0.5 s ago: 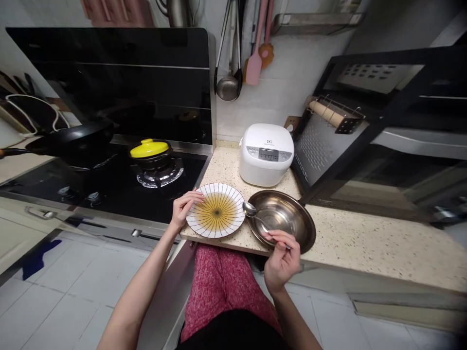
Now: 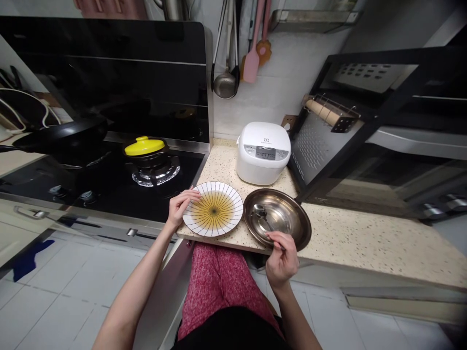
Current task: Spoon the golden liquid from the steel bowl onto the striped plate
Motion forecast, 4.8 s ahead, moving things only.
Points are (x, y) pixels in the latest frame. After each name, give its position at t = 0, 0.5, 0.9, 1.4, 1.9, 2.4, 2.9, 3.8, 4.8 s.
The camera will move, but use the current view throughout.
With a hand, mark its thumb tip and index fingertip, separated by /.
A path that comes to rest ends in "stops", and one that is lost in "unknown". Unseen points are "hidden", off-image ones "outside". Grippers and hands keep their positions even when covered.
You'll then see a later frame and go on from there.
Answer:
metal spoon: (265, 220) (264, 221) (239, 218) (225, 225) (223, 224) (226, 225) (231, 222) (235, 219) (266, 219)
right hand: (277, 243)/(269, 239) (269, 242)/(263, 235) (257, 241)/(249, 240) (241, 238)/(232, 241) (245, 239)/(235, 242) (239, 241)/(232, 241) (240, 240)/(232, 244) (253, 240)/(243, 242) (277, 239)/(270, 238)

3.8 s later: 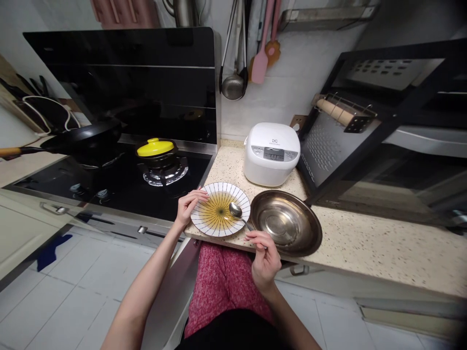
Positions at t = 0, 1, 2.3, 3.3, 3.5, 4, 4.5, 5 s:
metal spoon: (242, 220) (274, 221) (253, 222) (237, 224) (237, 224) (241, 221) (245, 221) (267, 217)
right hand: (260, 242)/(250, 243) (286, 242)/(278, 241) (270, 245)/(261, 246) (250, 240)/(241, 243) (253, 240)/(244, 243) (263, 243)/(253, 245) (268, 245)/(258, 245) (292, 244)/(283, 242)

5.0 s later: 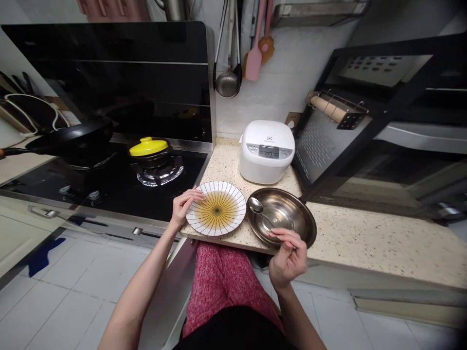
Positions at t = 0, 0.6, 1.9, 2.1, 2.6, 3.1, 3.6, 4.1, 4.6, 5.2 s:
metal spoon: (263, 215) (269, 218) (237, 220) (235, 221) (233, 222) (236, 220) (242, 217) (263, 217) (269, 219) (265, 219)
right hand: (287, 241)/(279, 239) (277, 237)/(268, 234) (250, 238)/(241, 239) (248, 237)/(239, 239) (249, 235)/(241, 238) (255, 236)/(247, 239) (265, 238)/(256, 240) (286, 237)/(277, 237) (279, 237)/(271, 236) (276, 240)/(267, 238)

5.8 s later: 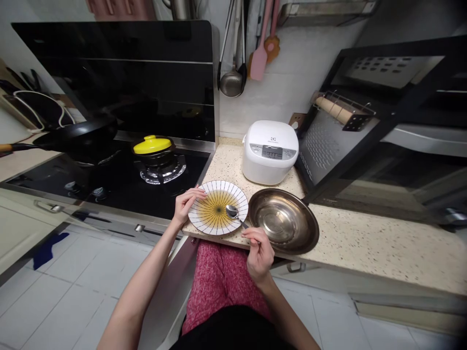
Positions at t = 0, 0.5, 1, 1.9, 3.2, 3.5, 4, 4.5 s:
metal spoon: (239, 220) (237, 221) (239, 220) (249, 218) (272, 222) (271, 224) (255, 220) (238, 220)
right hand: (254, 238)/(245, 239) (252, 236)/(243, 237) (255, 237)/(247, 240) (272, 240)/(263, 242) (279, 240)/(270, 237) (273, 241)/(264, 238) (273, 243)/(263, 241) (251, 235)/(242, 236)

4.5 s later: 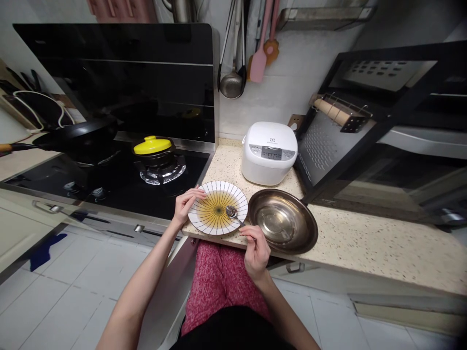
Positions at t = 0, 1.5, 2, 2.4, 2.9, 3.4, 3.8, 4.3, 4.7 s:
metal spoon: (238, 220) (261, 216) (271, 220) (274, 225) (271, 226) (255, 220) (239, 225) (235, 225) (233, 223)
right hand: (251, 235)/(241, 236) (284, 238)/(275, 237) (279, 236)/(277, 236) (279, 244)/(267, 237) (279, 250)/(261, 236) (272, 245)/(267, 245) (251, 242)/(245, 242) (248, 237)/(241, 236) (246, 238)/(239, 236)

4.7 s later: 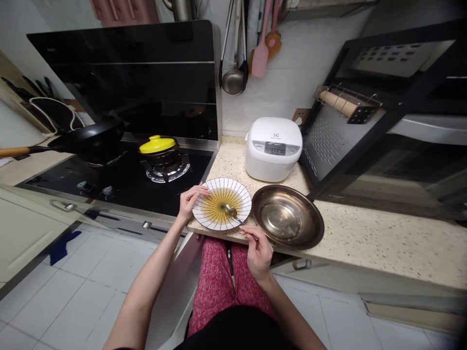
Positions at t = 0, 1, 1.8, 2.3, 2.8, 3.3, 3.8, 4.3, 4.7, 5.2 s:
metal spoon: (237, 219) (256, 213) (279, 219) (276, 219) (249, 216) (240, 219) (242, 217) (245, 217) (249, 216) (258, 214)
right hand: (250, 234)/(243, 232) (275, 237)/(269, 237) (285, 239)/(278, 236) (281, 242)/(267, 237) (260, 237)/(251, 236) (248, 234)/(238, 234) (257, 233)/(249, 234) (261, 235)/(254, 235) (267, 235)/(259, 236) (277, 235)/(271, 236)

